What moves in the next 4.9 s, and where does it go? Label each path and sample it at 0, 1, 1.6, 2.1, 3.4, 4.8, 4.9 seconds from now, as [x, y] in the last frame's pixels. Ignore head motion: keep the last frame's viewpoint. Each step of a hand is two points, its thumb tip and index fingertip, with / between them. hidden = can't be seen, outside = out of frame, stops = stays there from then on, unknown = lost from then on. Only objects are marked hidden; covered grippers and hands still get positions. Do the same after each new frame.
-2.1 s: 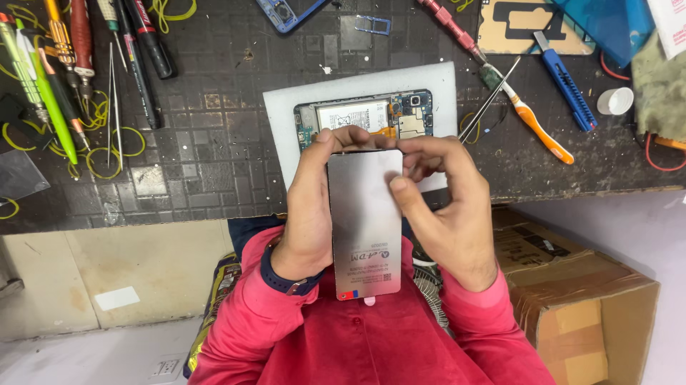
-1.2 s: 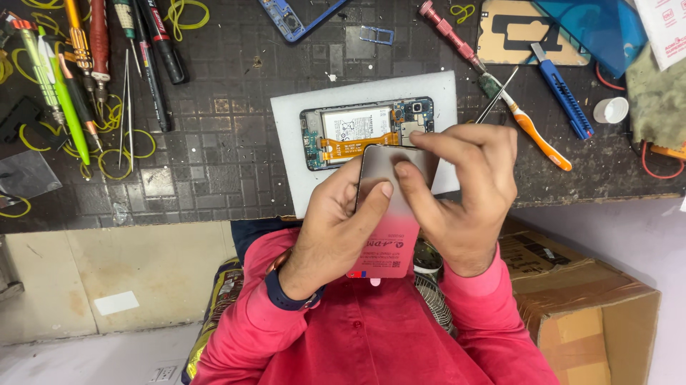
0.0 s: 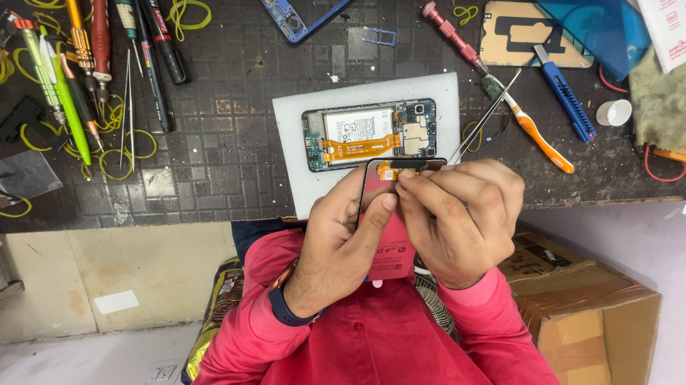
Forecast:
replacement phone display panel: [399, 219] [397, 222] [392, 223] [376, 212] [397, 191] [347, 154] [347, 154]
left hand: [392, 198]/[404, 166] [391, 204]/[403, 177] [387, 203]/[398, 173] [362, 191]/[366, 152] [362, 201]/[421, 174] [302, 164]/[391, 161] [303, 161]/[392, 163]
right hand: [398, 175]/[408, 173] [400, 181]/[401, 180] [399, 190]/[393, 189] [405, 239]/[445, 210] [449, 182]/[500, 138] [401, 229]/[374, 235] [407, 228]/[376, 233]

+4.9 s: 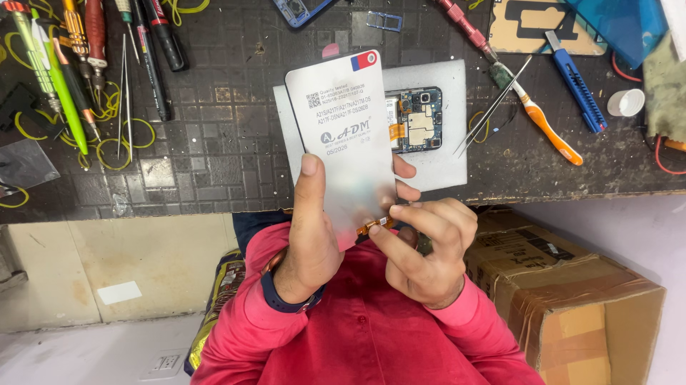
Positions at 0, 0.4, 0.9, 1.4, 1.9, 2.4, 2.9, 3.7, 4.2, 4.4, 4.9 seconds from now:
replacement phone display panel: [343, 148] [361, 154] [459, 215] [534, 201] [548, 223] [512, 239] [444, 212] [620, 298] [501, 299] [543, 331] [554, 320]
opened phone chassis with battery: [405, 122] [405, 122] [405, 122] [396, 134] [416, 148] [361, 177] [385, 206] [386, 244] [393, 206] [393, 211] [372, 192]
left hand: [297, 155]/[391, 156] [347, 171]/[407, 174] [427, 258]/[425, 174] [378, 171]/[395, 101] [391, 182]/[408, 99] [375, 222]/[372, 122] [392, 231]/[394, 138] [333, 273]/[417, 161] [356, 232]/[421, 167] [356, 238]/[420, 173] [341, 221]/[400, 141]
right hand: [406, 223]/[374, 229] [447, 222]/[427, 188] [455, 260]/[417, 223] [556, 250]/[482, 200] [511, 279]/[520, 179] [435, 258]/[514, 172] [399, 227]/[453, 156] [649, 384]/[588, 232] [532, 350]/[412, 270] [550, 378]/[431, 305] [562, 381]/[462, 283]

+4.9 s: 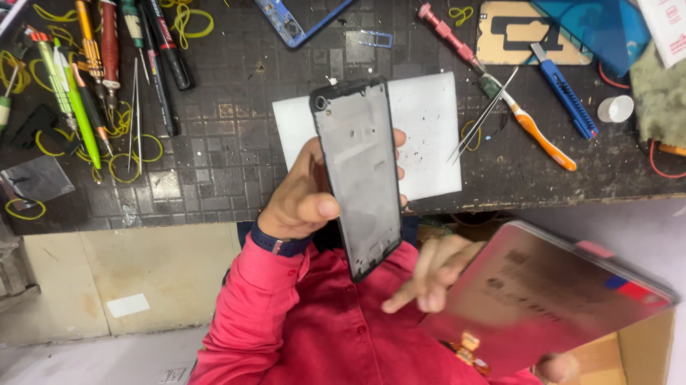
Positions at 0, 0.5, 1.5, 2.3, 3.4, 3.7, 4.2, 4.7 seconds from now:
replacement phone display panel: [541, 305] [465, 239] [460, 259] [452, 276] [417, 253] [404, 240] [379, 224] [342, 186]
opened phone chassis with battery: [360, 178] [389, 185] [421, 247] [414, 249] [401, 249] [394, 237] [353, 221] hidden
left hand: [333, 208]/[391, 137] [388, 258]/[400, 153] [405, 289]/[425, 190] [402, 282]/[422, 189] [392, 275]/[408, 183] [387, 267]/[399, 177] [376, 281]/[395, 183] [312, 240]/[383, 147]
right hand: [552, 365]/[453, 272] [418, 284]/[466, 194] [403, 280]/[443, 197] [401, 290]/[439, 201] [394, 265]/[432, 204] [387, 263]/[417, 199] [362, 288]/[384, 242] [338, 289]/[335, 266]

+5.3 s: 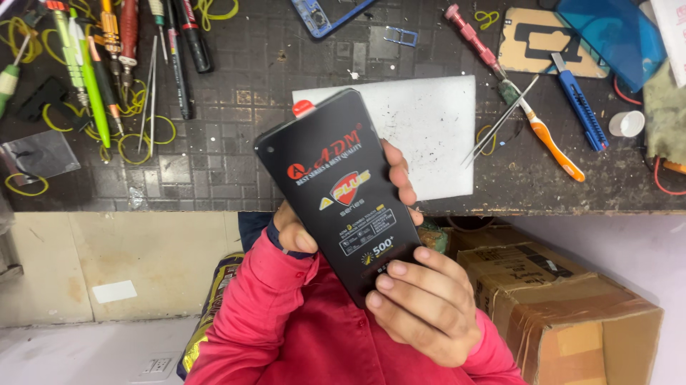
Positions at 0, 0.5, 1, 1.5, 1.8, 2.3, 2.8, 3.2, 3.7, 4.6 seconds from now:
replacement phone display panel: [346, 198] [356, 231] [392, 169] [416, 161] [431, 156] [457, 146] [457, 140] [447, 138] stops
opened phone chassis with battery: hidden hidden [384, 174] [393, 124] [406, 135] [456, 167] [455, 148] [445, 146] stops
left hand: [301, 243]/[390, 158] [298, 267]/[405, 188] [391, 228]/[399, 130] [394, 140]/[383, 108] [394, 145]/[382, 103] [423, 172]/[386, 112] [441, 152]/[444, 122] [431, 152]/[434, 115] [430, 155]/[434, 112] [435, 155]/[437, 120]
right hand: [375, 294]/[373, 297] [367, 312]/[359, 315] [400, 230]/[429, 239] [430, 225]/[453, 178] [427, 199]/[476, 166] [526, 192]/[560, 187] [480, 160]/[520, 156] [445, 154]/[492, 135] [455, 154]/[485, 145] [459, 147]/[486, 145]

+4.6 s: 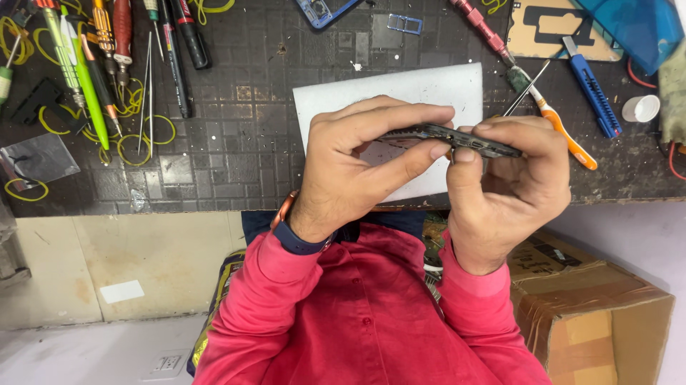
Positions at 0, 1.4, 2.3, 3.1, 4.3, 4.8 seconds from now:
replacement phone display panel: [450, 133] [444, 118] [443, 121] [443, 127] [445, 125] hidden
opened phone chassis with battery: [448, 140] [440, 127] [441, 129] [440, 135] [442, 133] [448, 118]
left hand: [437, 152]/[439, 116] [436, 137]/[428, 111] [435, 138]/[422, 113] [425, 162]/[428, 115] [431, 145]/[428, 115] [430, 154]/[414, 94]
right hand: [462, 143]/[490, 140] [453, 131]/[480, 121] [451, 134]/[476, 122] [450, 137]/[473, 128] [447, 135]/[472, 129] [494, 100]/[520, 106]

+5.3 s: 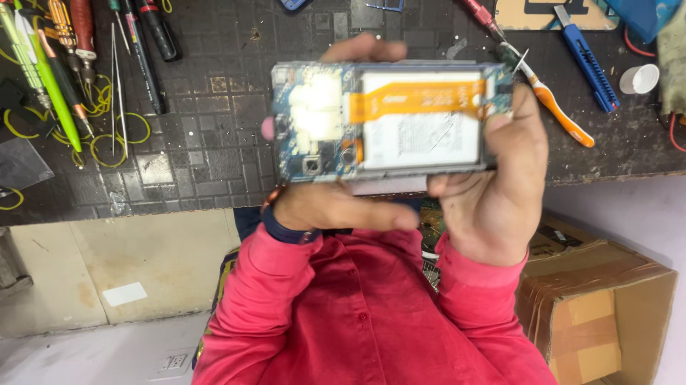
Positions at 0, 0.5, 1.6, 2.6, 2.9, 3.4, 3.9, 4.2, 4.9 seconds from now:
opened phone chassis with battery: [392, 120] [352, 175] [345, 187] [339, 151] [343, 124] [365, 78] [373, 82] [379, 75] [372, 77]
left hand: [410, 223]/[369, 57] [399, 209]/[347, 127] [411, 210]/[359, 134] [274, 151]/[376, 77] [295, 98]/[404, 64] [347, 60]/[414, 45] [364, 68]/[406, 73] [371, 70]/[409, 69] [365, 66]/[405, 80]
right hand: [503, 115]/[487, 117] [447, 212]/[549, 155] [446, 196]/[463, 180] [411, 242]/[428, 203] [469, 203]/[463, 179] [443, 11]/outside [379, 30]/outside [375, 40]/outside [371, 51]/[365, 5]

